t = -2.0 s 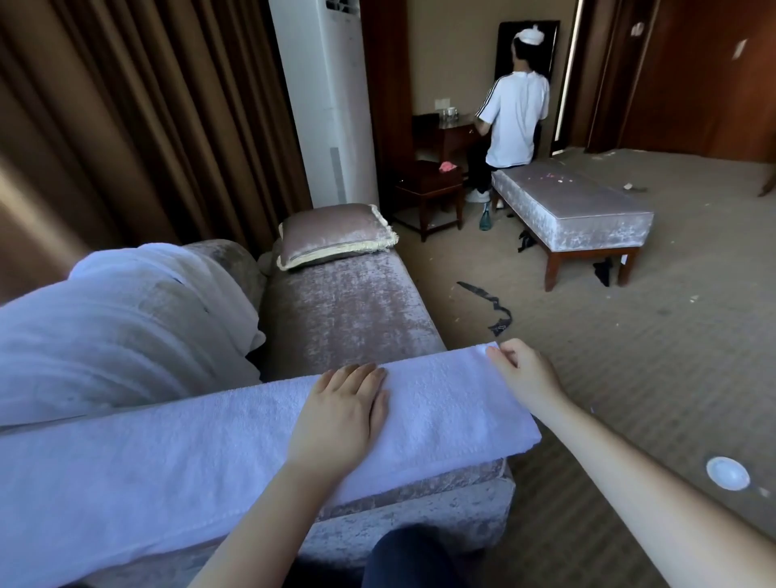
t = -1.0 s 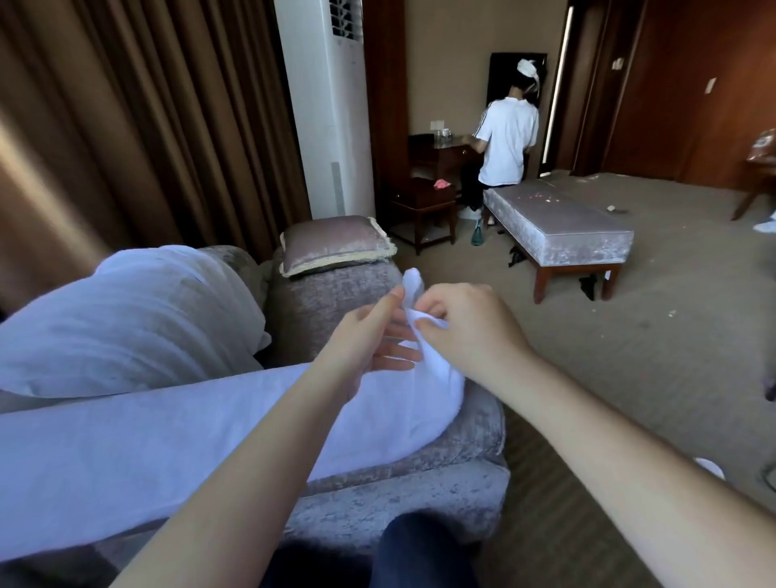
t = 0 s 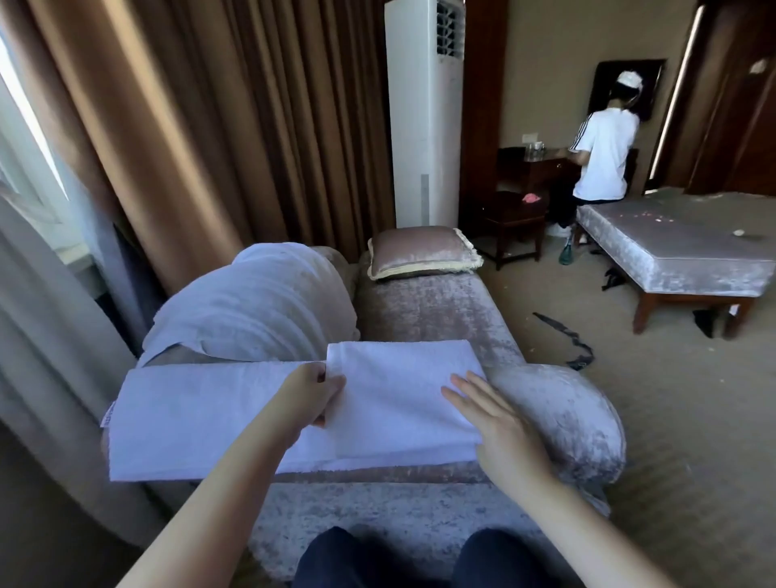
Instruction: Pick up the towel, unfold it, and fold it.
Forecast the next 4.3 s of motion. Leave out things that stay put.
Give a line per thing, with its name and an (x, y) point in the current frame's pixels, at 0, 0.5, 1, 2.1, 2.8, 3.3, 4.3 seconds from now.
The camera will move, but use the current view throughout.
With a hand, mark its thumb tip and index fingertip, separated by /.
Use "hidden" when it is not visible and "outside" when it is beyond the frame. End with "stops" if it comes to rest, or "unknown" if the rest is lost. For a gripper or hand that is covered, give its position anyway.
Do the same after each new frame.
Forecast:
white towel with blue flower emblem: (333, 410) (300, 415) (303, 416) (378, 399) (369, 399) (369, 398) (441, 363)
left hand: (338, 376)/(340, 393) (404, 377)/(400, 357) (398, 384)/(382, 363) (393, 358)/(376, 368) (361, 379)/(355, 375) (186, 400)/(163, 407) (462, 300)/(474, 301)
right hand: (496, 440)/(445, 388) (433, 380)/(423, 356) (473, 369)/(482, 358) (436, 372)/(434, 372) (451, 359)/(461, 341) (368, 371)/(380, 374) (436, 272)/(484, 284)

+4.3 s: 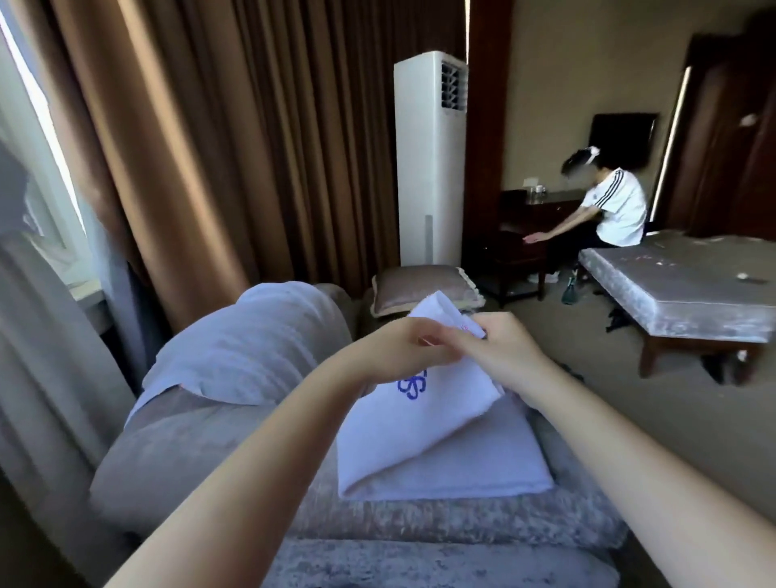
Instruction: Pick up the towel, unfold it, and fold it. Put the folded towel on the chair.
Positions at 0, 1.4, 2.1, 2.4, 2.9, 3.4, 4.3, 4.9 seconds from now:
white towel with blue flower emblem: (436, 418) (450, 438) (449, 434) (452, 454) (460, 575) outside hidden hidden
left hand: (458, 354)/(470, 356) (451, 409)/(437, 384) (376, 425)/(360, 430) (385, 445)/(380, 454) (375, 533)/(376, 525) (438, 571)/(448, 552) outside unknown
right hand: (434, 325)/(480, 339) (455, 391)/(464, 374) (533, 438)/(533, 455) (530, 452)/(563, 484) (539, 534)/(534, 548) outside unknown

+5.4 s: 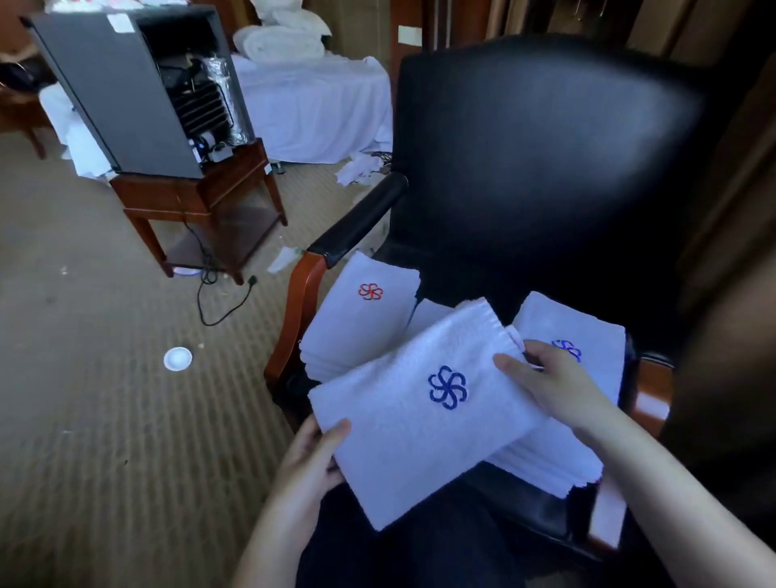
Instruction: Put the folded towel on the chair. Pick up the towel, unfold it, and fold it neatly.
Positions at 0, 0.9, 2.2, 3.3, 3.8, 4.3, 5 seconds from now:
white towel with blue flower emblem: (424, 410) (440, 357) (435, 363) (452, 498) (452, 498) hidden hidden
left hand: (349, 422)/(349, 401) (405, 385)/(400, 400) (439, 408)/(412, 384) outside unknown
right hand: (496, 355)/(506, 374) (465, 306)/(474, 300) (454, 337)/(449, 311) outside/(308, 522) outside unknown

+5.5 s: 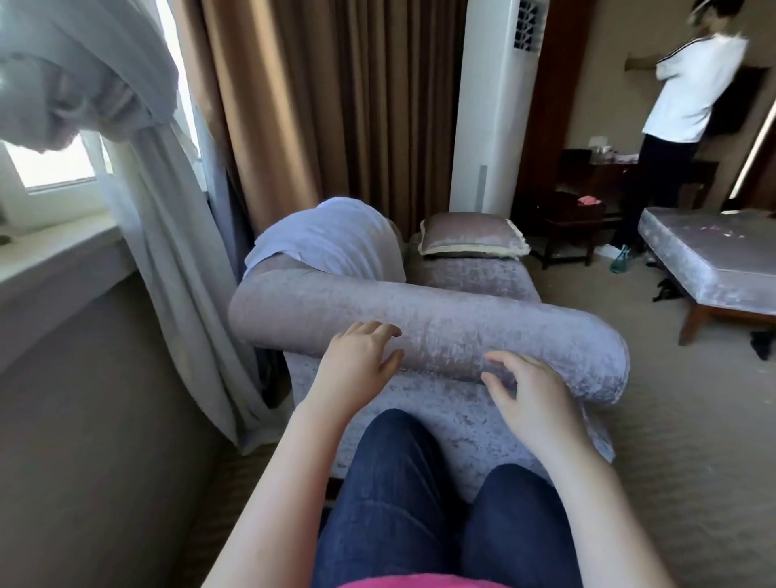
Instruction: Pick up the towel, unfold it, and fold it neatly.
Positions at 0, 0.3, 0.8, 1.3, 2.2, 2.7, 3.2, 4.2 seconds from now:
white towel with red flower emblem: (330, 242) (330, 242) (330, 242) (330, 242) (323, 240) (326, 243) (334, 246) (317, 233)
left hand: (398, 349)/(395, 331) (386, 338)/(383, 319) (373, 301)/(370, 285) (349, 264)/(354, 248) (339, 234)/(340, 234) (337, 236)/(339, 234) (334, 241)/(341, 228) (331, 230)/(352, 217)
right hand: (486, 371)/(483, 351) (475, 356)/(471, 338) (451, 299)/(444, 288) (410, 248)/(404, 241) (366, 233)/(367, 233) (372, 237)/(372, 239) (370, 221)/(368, 223) (359, 246)/(352, 243)

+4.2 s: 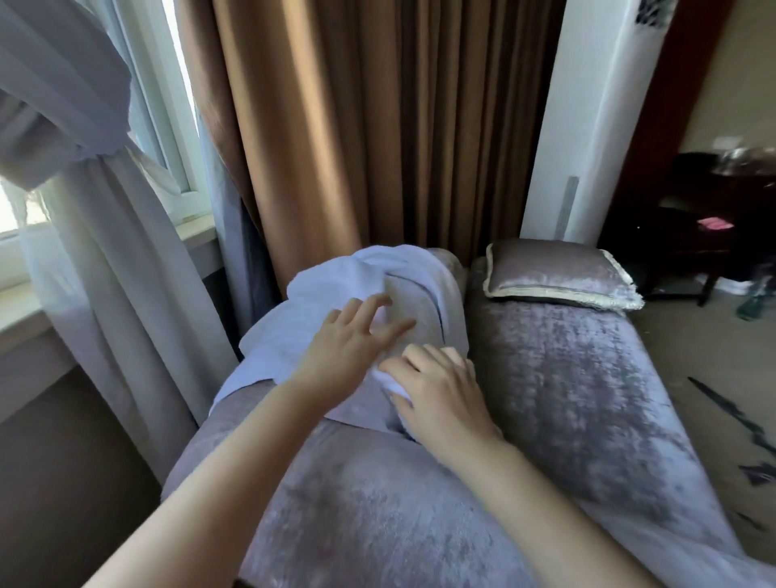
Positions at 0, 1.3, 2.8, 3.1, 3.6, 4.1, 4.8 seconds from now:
white towel with red flower emblem: (339, 327) (368, 380) (340, 434) outside hidden hidden outside
left hand: (358, 337)/(397, 315) (377, 293)/(393, 281) (175, 20)/(155, 23) outside unknown
right hand: (404, 384)/(393, 377) (428, 320)/(425, 326) outside unknown

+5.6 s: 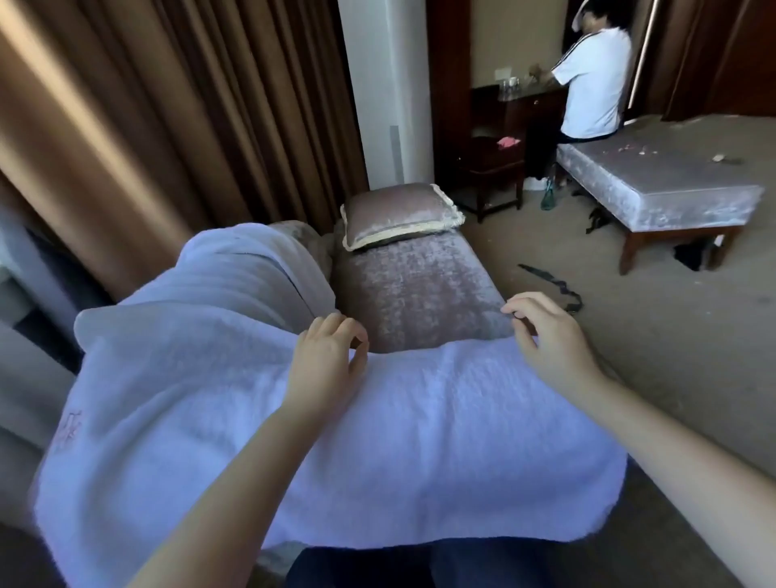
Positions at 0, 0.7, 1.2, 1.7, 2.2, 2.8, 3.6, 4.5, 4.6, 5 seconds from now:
white towel with red flower emblem: (339, 443) (339, 443) (329, 457) (324, 456) (324, 421) (341, 389) (316, 397) (279, 402) (281, 398) (266, 374)
left hand: (356, 345)/(359, 345) (385, 555)/(389, 538) (406, 587)/(408, 580) (334, 575)/(328, 559) (310, 424)/(317, 401) (352, 331)/(355, 328) (465, 362)/(462, 345) (72, 554)/(83, 503) (74, 542)/(84, 500) (43, 473)/(22, 451)
right hand: (523, 322)/(506, 315) outside/(562, 581) outside/(524, 575) (711, 544)/(682, 520) (666, 413)/(661, 411) (609, 355)/(620, 372) (551, 345)/(548, 329) (242, 474)/(225, 473) (228, 462)/(225, 471) (186, 385)/(209, 386)

